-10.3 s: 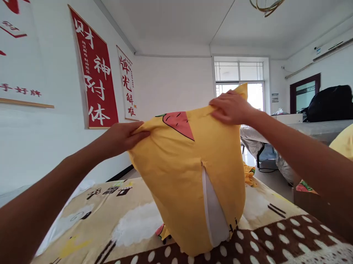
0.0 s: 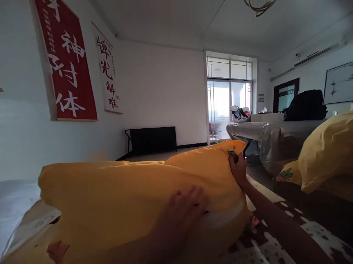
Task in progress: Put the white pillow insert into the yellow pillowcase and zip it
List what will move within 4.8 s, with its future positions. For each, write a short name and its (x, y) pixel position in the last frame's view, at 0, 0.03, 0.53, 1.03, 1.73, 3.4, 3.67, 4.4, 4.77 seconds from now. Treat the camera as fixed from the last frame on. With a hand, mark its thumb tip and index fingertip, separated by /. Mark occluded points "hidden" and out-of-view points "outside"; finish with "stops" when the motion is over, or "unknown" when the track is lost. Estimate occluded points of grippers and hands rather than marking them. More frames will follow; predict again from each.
yellow pillowcase: (146, 205) (144, 205) (146, 198) (151, 206) (149, 206) (144, 233) (141, 216) (180, 216) (185, 218)
white pillow insert: (222, 218) (224, 216) hidden hidden hidden hidden (232, 222) (185, 197) (192, 194)
left hand: (191, 212)/(200, 197) (203, 216)/(212, 199) (247, 213)/(240, 212) (248, 225)/(242, 214) (245, 230)/(242, 232) (61, 205)/(40, 226) (64, 158)/(47, 165) unknown
right hand: (230, 154)/(231, 155) (231, 154)/(231, 155) (235, 164)/(237, 159) (246, 154)/(246, 160) (232, 169)/(235, 166) (244, 159)/(245, 164) (234, 139)/(242, 145) (217, 192)/(212, 190) (224, 189)/(228, 194)

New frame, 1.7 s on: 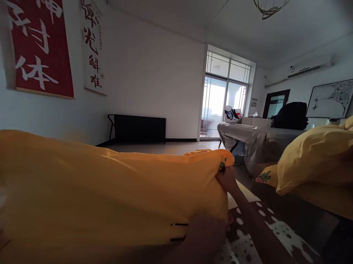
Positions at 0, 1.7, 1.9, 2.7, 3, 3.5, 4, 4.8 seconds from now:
yellow pillowcase: (119, 202) (102, 236) (103, 215) (155, 213) (159, 216) (151, 225) (133, 238) (148, 234)
white pillow insert: hidden hidden (207, 225) (164, 194) (171, 190) (161, 184) hidden hidden
left hand: (220, 231)/(217, 233) outside outside unknown
right hand: (216, 169)/(220, 166) (229, 160)/(230, 165) (222, 139)/(230, 146) (198, 190)/(193, 188) (206, 188)/(209, 193) (191, 170)/(201, 173) (173, 180)/(186, 178) (193, 172)/(206, 173)

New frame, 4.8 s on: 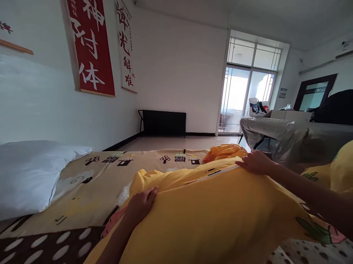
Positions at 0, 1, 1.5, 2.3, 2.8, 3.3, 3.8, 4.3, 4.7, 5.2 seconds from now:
yellow pillowcase: (201, 213) (178, 196) (207, 219) (205, 205) (196, 216) (190, 211) (187, 195) (184, 190) (189, 190) (191, 194)
white pillow insert: hidden hidden hidden hidden hidden hidden hidden (209, 195) (209, 195) (195, 185)
right hand: (235, 162)/(247, 165) (247, 160)/(250, 163) (251, 181)/(251, 184) (258, 159)/(259, 168) (236, 185)/(241, 196) (233, 187)/(236, 195) (229, 182)/(227, 185) (233, 180)/(227, 179) (235, 182)/(228, 177) (241, 169)/(237, 169)

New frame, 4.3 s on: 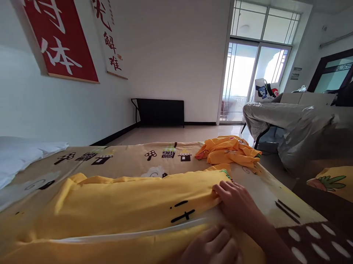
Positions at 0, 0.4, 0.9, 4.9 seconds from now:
yellow pillowcase: (143, 220) (146, 226) (148, 233) (171, 210)
white pillow insert: (185, 224) (185, 224) (162, 211) (140, 223)
right hand: (224, 198)/(216, 195) (226, 201)/(216, 192) (237, 181)/(231, 180) (231, 175)/(229, 171)

